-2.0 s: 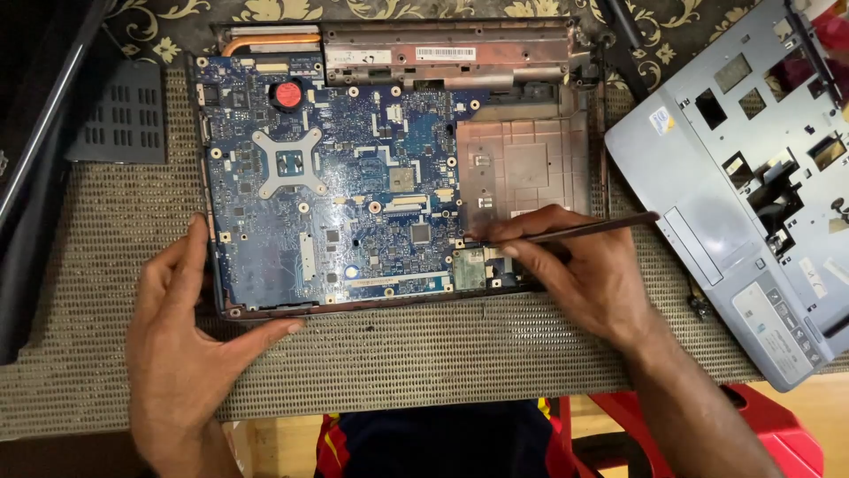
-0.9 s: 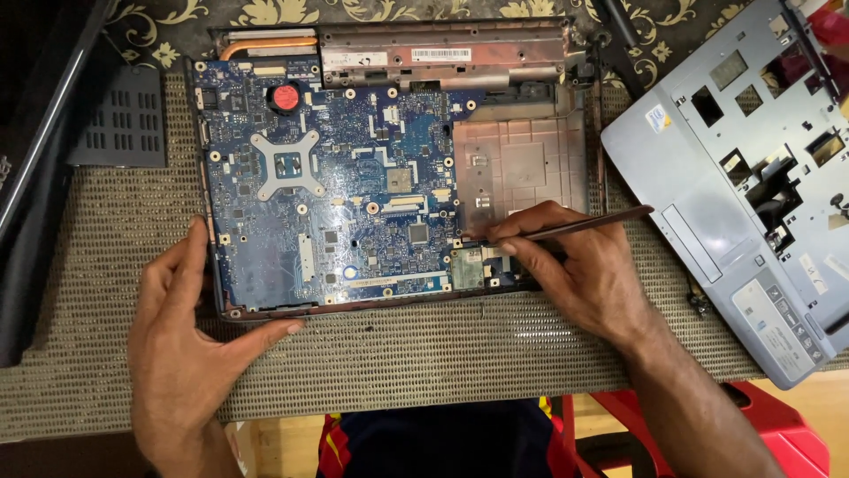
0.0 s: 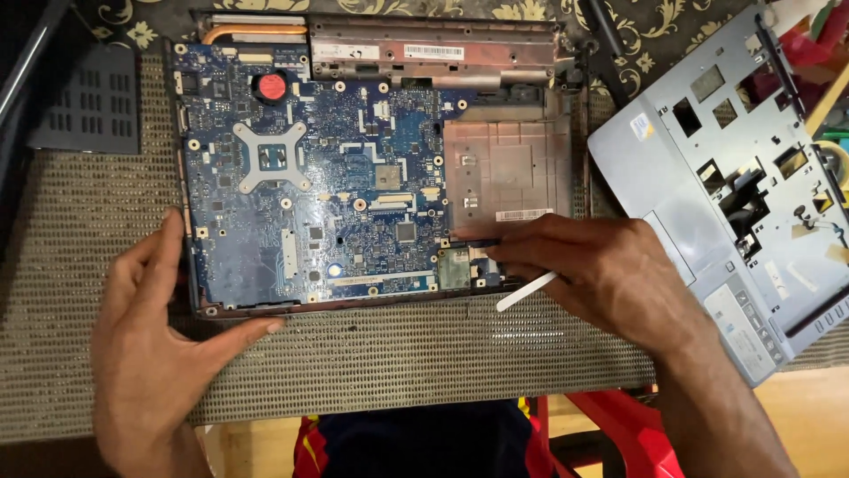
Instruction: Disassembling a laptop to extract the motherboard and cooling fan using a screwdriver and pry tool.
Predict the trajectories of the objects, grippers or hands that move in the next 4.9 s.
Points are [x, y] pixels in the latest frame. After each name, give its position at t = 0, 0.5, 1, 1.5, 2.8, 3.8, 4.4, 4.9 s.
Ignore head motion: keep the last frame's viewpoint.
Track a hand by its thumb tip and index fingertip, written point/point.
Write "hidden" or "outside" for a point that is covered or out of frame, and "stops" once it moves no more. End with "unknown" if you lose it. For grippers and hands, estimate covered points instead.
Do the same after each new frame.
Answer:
metal tweezers: [527, 291] [518, 277] [516, 265] [504, 247] [488, 224] [708, 258] [591, 311] [580, 303]
right hand: [563, 263]/[497, 254] [511, 281]/[493, 249] [530, 269]/[491, 240] [508, 252]/[479, 237] [470, 245]/[477, 229] [716, 247]/[652, 289] [543, 319]/[534, 292] [533, 316]/[532, 282]

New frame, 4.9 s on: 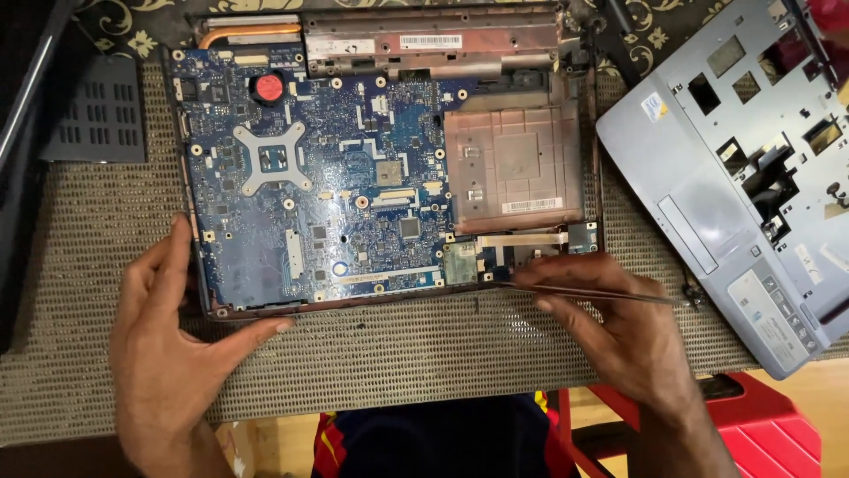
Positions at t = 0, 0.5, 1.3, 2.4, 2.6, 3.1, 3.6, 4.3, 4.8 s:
metal tweezers: [590, 293] [575, 272] [544, 272] [513, 275] [502, 270] [498, 263] [494, 257] [638, 250] [637, 242]
left hand: [283, 332]/[177, 219] [283, 331]/[177, 218] [283, 333]/[177, 219] [282, 329]/[178, 217] [283, 330]/[176, 215] [288, 330]/[172, 225] [281, 331]/[171, 225] [262, 338]/[177, 231] [263, 339]/[172, 233]
right hand: [542, 307]/[540, 273] [540, 281]/[537, 282] [498, 313]/[514, 260] [498, 273]/[502, 259] [516, 272]/[503, 253] [500, 267]/[500, 255] [504, 275]/[506, 260] [658, 279]/[661, 273] [649, 261]/[637, 250]

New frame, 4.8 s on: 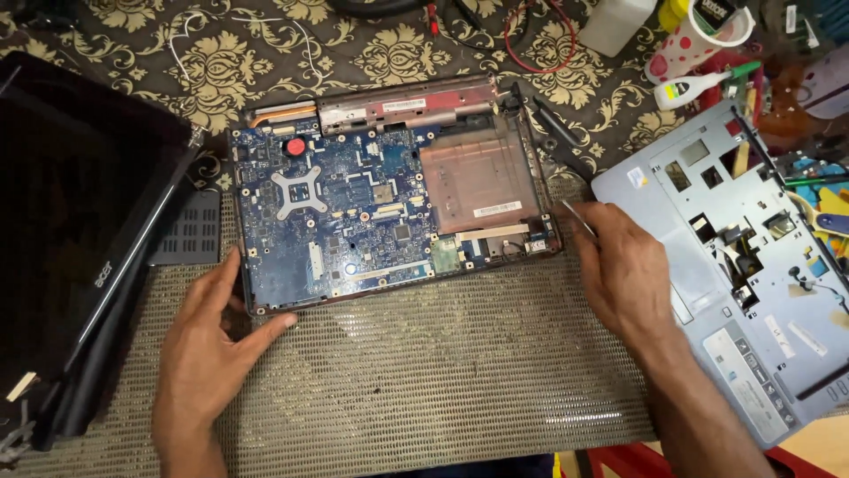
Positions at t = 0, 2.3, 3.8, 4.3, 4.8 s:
metal tweezers: [581, 220] hidden [524, 314] stops
green-handled screwdriver: hidden hidden hidden [664, 298] [653, 274]
silver laptop palm rest cover: [727, 259] [727, 259] [727, 259] [767, 255] [752, 236]

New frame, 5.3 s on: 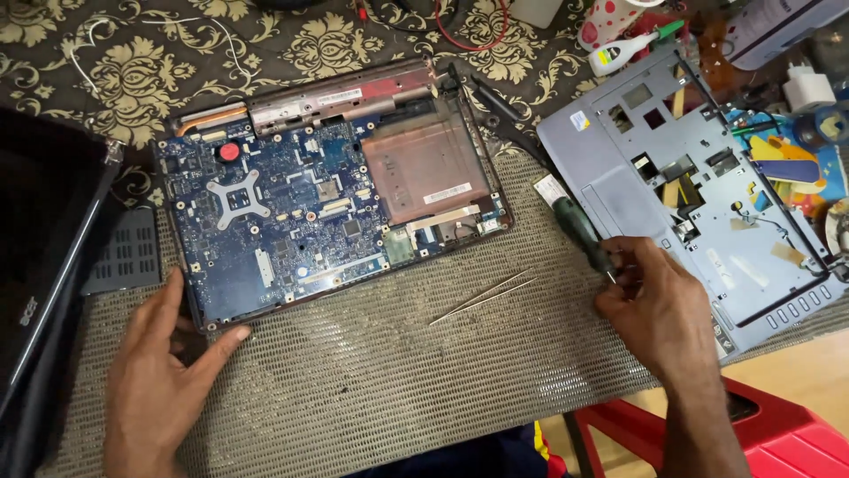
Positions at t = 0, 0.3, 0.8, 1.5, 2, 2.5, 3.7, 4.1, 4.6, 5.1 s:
green-handled screwdriver: [593, 247] [588, 251] [644, 131] [592, 142] [588, 143] [582, 148] [554, 162] [550, 170] [547, 149] [546, 148]
right hand: [612, 294]/[611, 247] [584, 287]/[600, 236] [592, 155]/[705, 81] [549, 158]/[659, 84] [547, 159]/[643, 89] [537, 167]/[619, 114] [501, 195]/[512, 181] [502, 198]/[512, 186] [512, 202]/[512, 165] [512, 199]/[515, 168]

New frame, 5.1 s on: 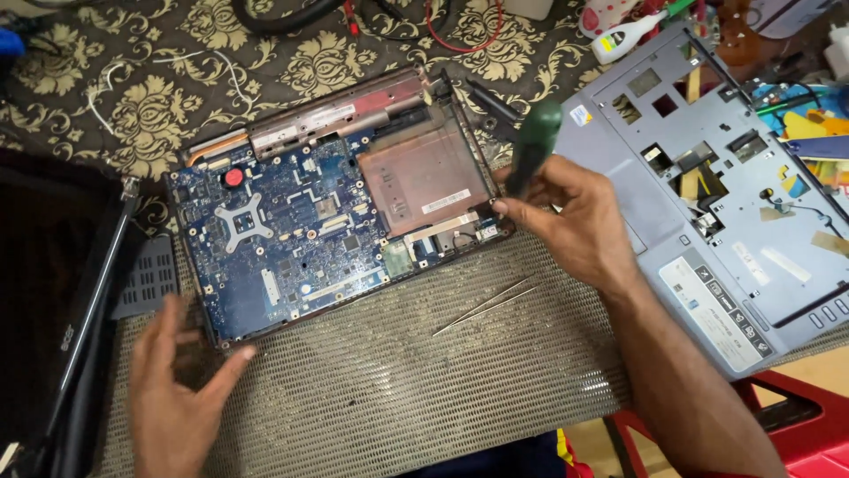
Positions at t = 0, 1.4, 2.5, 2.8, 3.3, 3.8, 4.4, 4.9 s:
green-handled screwdriver: [528, 157] [483, 218] [633, 131] [624, 126] [610, 131] [617, 130] [583, 132] [569, 139]
small circuit module with black cable: [488, 232] [488, 232] [488, 232] [488, 232] [486, 233] [497, 237] [372, 350] [378, 351]
left hand: [246, 355]/[171, 293] [403, 315]/[399, 301] [451, 257]/[453, 255] [443, 233]/[447, 220] [469, 245]/[469, 239] [478, 252]/[482, 248] [340, 376]/[338, 344] [250, 369]/[197, 322]
right hand: [499, 210]/[501, 178] [441, 274]/[446, 228] [550, 162]/[592, 125] [547, 161]/[590, 118] [536, 171]/[575, 125] [543, 165]/[582, 120] [532, 172]/[562, 109] [519, 181]/[548, 127]

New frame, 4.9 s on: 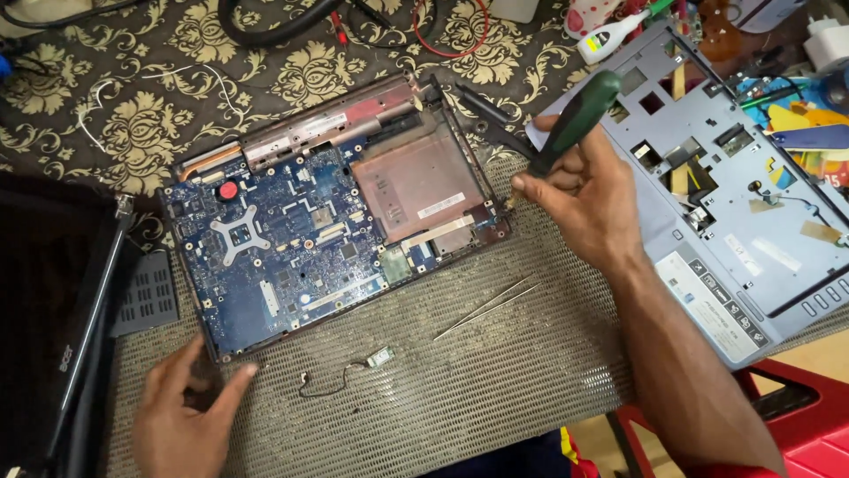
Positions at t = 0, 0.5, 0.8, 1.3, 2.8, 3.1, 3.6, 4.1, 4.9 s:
green-handled screwdriver: [562, 138] [542, 166] [536, 171] [531, 152] [531, 162] [534, 150] [496, 199] [486, 201] [466, 225]
left hand: [254, 379]/[199, 334] [248, 365]/[200, 331] [246, 367]/[200, 331] [247, 366]/[198, 329] [232, 367]/[189, 328] [367, 345]/[361, 308] [432, 319]/[425, 298] [418, 324]/[408, 309] [235, 377]/[209, 347]
right hand: [515, 181]/[541, 128] [500, 207]/[520, 175] [507, 195]/[509, 166] [498, 202]/[498, 170] [490, 211]/[497, 172] [505, 197]/[506, 155] [462, 258]/[458, 212] [466, 245]/[456, 214] [472, 240]/[458, 213]

